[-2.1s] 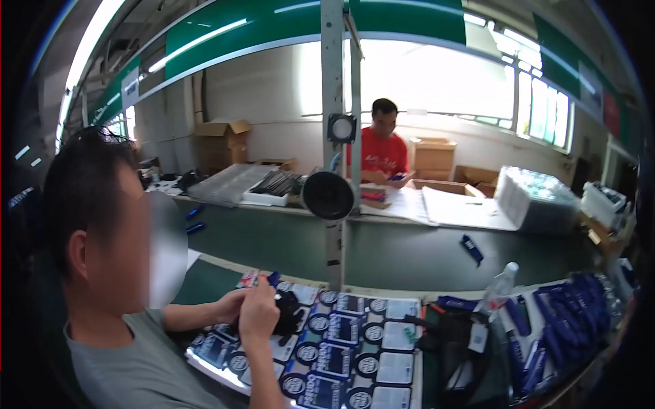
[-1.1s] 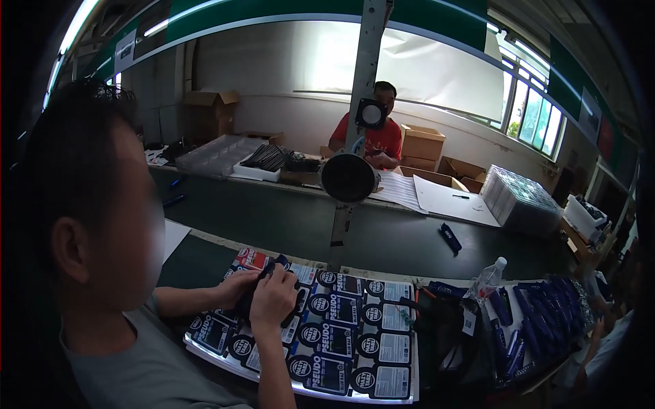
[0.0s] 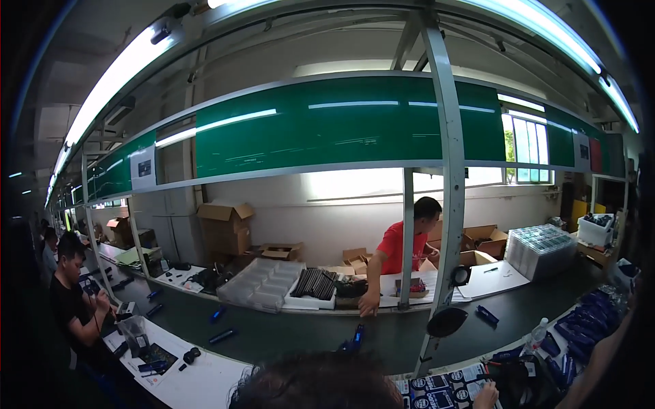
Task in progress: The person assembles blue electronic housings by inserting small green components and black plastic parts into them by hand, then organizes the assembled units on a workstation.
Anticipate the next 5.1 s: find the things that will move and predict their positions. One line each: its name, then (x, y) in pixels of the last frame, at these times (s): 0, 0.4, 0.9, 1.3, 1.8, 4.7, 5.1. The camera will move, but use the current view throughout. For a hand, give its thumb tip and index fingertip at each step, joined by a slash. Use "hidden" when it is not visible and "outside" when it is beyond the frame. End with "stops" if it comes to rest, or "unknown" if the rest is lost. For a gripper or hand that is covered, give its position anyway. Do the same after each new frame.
blue plastic housing: (344, 348) (322, 357) (311, 351) (250, 350) stops
left hand: (339, 357)/(341, 353) (315, 358)/(315, 353) (314, 363)/(313, 355) outside outside outside outside
right hand: (440, 372)/(444, 367) (484, 388)/(485, 385) (461, 398)/(462, 393) outside outside (445, 393)/(449, 373) (414, 408)/(418, 398)

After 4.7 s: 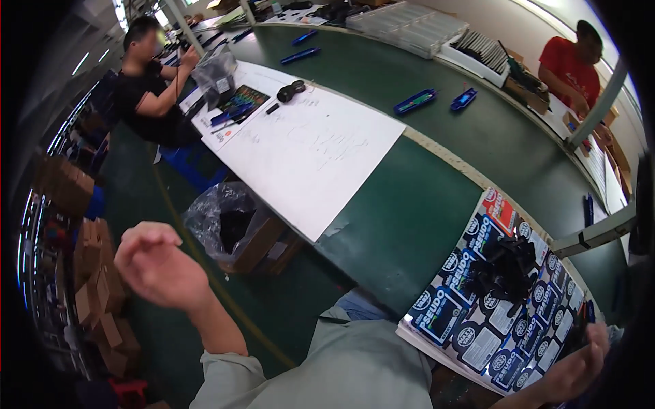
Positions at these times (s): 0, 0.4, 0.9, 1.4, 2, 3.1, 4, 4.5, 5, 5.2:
blue plastic housing: (588, 210) (588, 210) (588, 210) (588, 210) (588, 210) (588, 210) (588, 210) (588, 210) (561, 181) (559, 185)
green circuit board: hidden hidden hidden hidden hidden (522, 322) (523, 337) (523, 346) (524, 341) (524, 340)
left hand: (139, 266)/(136, 236) (222, 228)/(222, 224) (232, 238)/(230, 234) (248, 239)/(244, 238) (202, 208)/(202, 213) (489, 262)/(502, 258) (498, 238)/(502, 234) (543, 201)/(545, 194) (555, 199)/(547, 190) (544, 192)/(538, 184)

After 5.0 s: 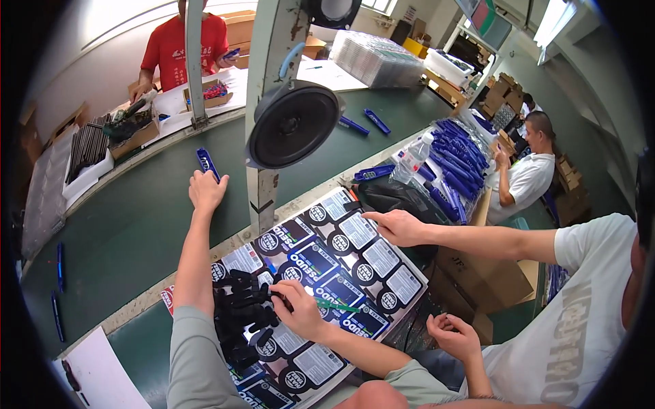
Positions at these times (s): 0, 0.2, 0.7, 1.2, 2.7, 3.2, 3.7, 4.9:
blue plastic housing: (208, 167) (209, 174) (181, 241) (240, 297) (264, 305) (271, 317) (263, 315) (235, 305)
green circuit board: (337, 306) (336, 306) (342, 308) (341, 309) (341, 320) (348, 315) (337, 315) (310, 288)
black plastic button insert: (271, 292) (273, 291) (278, 282) (278, 285) (265, 310) hidden hidden (236, 297)
left hand: (225, 178)/(213, 182) (210, 189)/(201, 192) (181, 263)/(182, 250) (238, 308)/(242, 302) (266, 318)/(266, 303) (263, 321)/(261, 314) (253, 320)/(253, 310) (235, 305)/(237, 291)
right hand: (274, 299)/(273, 287) (275, 296)/(273, 285) (284, 287)/(283, 275) (286, 286)/(283, 275) (273, 304)/(276, 301) (271, 310)/(274, 303) (260, 311)/(271, 306) (317, 294)/(312, 281)

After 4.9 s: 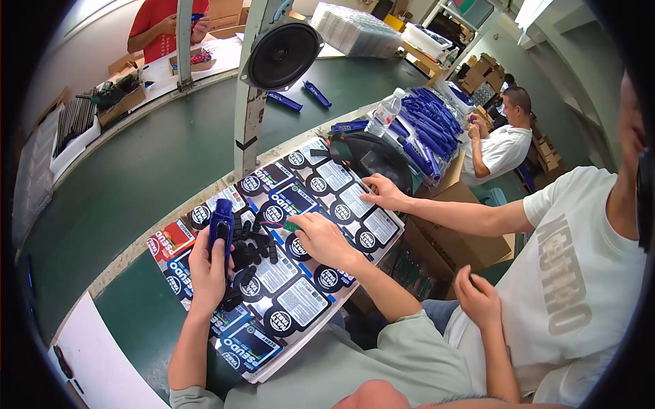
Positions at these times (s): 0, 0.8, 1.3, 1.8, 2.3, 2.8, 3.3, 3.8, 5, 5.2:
blue plastic housing: (221, 233) (242, 238) (248, 244) (244, 238) (245, 237) (243, 245) (246, 238) (262, 249) (160, 202) (156, 188)
green circuit board: (292, 227) (302, 239) (266, 240) (246, 250) (246, 252) (241, 249) (241, 238) (259, 245) (158, 199) (153, 182)
black plastic button insert: (221, 232) (242, 237) (245, 235) (240, 232) (241, 231) hidden hidden hidden hidden hidden
left hand: (220, 240)/(222, 227) (241, 248)/(242, 232) (236, 240)/(244, 221) (232, 239)/(238, 218) (232, 239)/(239, 218) (234, 242)/(240, 222) (251, 253)/(238, 228) (268, 258)/(255, 233) (165, 213)/(152, 193) (157, 197)/(146, 180)
right hand: (298, 233)/(293, 219) (301, 220)/(299, 205) (276, 225)/(274, 207) (253, 240)/(251, 229) (252, 242)/(249, 232) (247, 235)/(243, 223) (247, 236)/(249, 205) (264, 241)/(261, 223) (261, 201)/(261, 201) (267, 201)/(266, 203)

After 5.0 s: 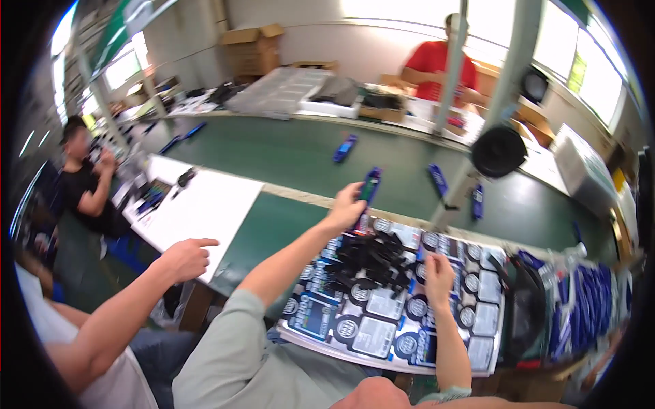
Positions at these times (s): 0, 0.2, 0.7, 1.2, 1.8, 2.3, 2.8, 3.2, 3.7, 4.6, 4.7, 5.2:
blue plastic housing: (366, 194) (370, 185) (365, 170) (368, 166) (344, 165) stops
blue plastic housing: (438, 181) (438, 181) (438, 181) (438, 181) (438, 181) (438, 181) (438, 181) (438, 181) (438, 181) (366, 165) (334, 180) (288, 227)
green circuit board: (366, 191) (371, 180) (365, 168) (369, 164) (345, 164) stops
left hand: (363, 203)/(366, 184) (367, 190)/(368, 174) (356, 173)/(360, 164) (357, 169)/(356, 159) (250, 246)/(254, 239) (264, 253)/(269, 245) (256, 261)/(256, 251) (258, 273)/(263, 261) (287, 251)/(296, 244) (311, 235)/(319, 228) (304, 211)/(317, 210) (285, 217)/(296, 223)
right hand: (429, 258)/(428, 259) (432, 262)/(430, 264) (426, 266)/(426, 266) (358, 393)/(356, 387) (384, 374)/(387, 367) (392, 376)/(396, 378) (370, 395)/(373, 400) (343, 366)/(347, 370) (273, 365)/(276, 366) (364, 181)/(374, 172) (337, 198)/(347, 186) (364, 243)/(372, 237)

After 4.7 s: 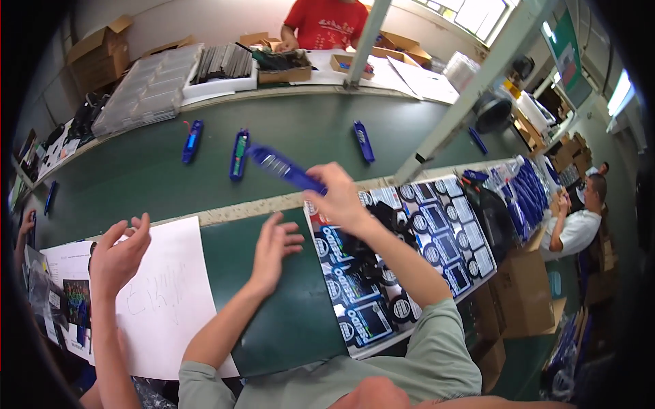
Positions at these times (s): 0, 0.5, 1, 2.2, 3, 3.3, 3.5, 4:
blue plastic housing: (287, 171) (279, 258) (279, 266) (272, 259) stops
black plastic button insert: hidden (362, 221) (376, 221) (273, 254) (268, 257) (268, 255) (268, 253) (274, 253)
left hand: (279, 227)/(283, 216) (268, 247)/(278, 246) (270, 258)/(281, 254) (277, 265)/(276, 249) (266, 266)/(268, 258) (269, 265)/(270, 255) (269, 264)/(271, 255) (276, 265)/(273, 250)
right hand: (307, 193)/(312, 174) (368, 227)/(370, 217) (379, 229)/(381, 222) (280, 250)/(278, 243) (273, 254)/(276, 234) (357, 218)/(360, 208) (394, 213)/(400, 203) (379, 202)/(383, 194)

